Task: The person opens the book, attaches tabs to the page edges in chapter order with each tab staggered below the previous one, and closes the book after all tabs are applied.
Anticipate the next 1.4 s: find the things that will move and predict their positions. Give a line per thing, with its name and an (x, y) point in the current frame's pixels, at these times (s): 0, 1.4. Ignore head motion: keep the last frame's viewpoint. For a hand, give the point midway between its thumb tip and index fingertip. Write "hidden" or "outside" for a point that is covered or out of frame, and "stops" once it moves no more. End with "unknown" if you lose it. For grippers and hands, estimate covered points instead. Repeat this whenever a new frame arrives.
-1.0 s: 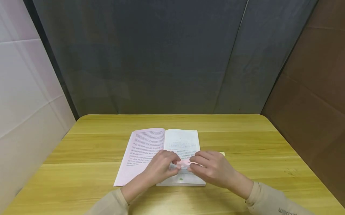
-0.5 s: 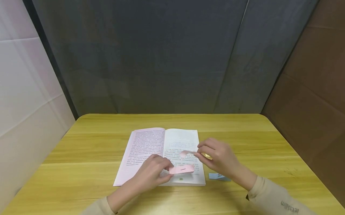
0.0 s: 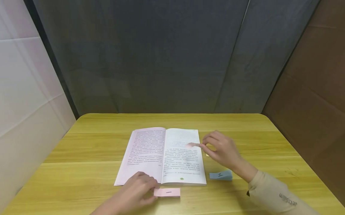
pink sticky tab pad: (167, 192) (160, 204)

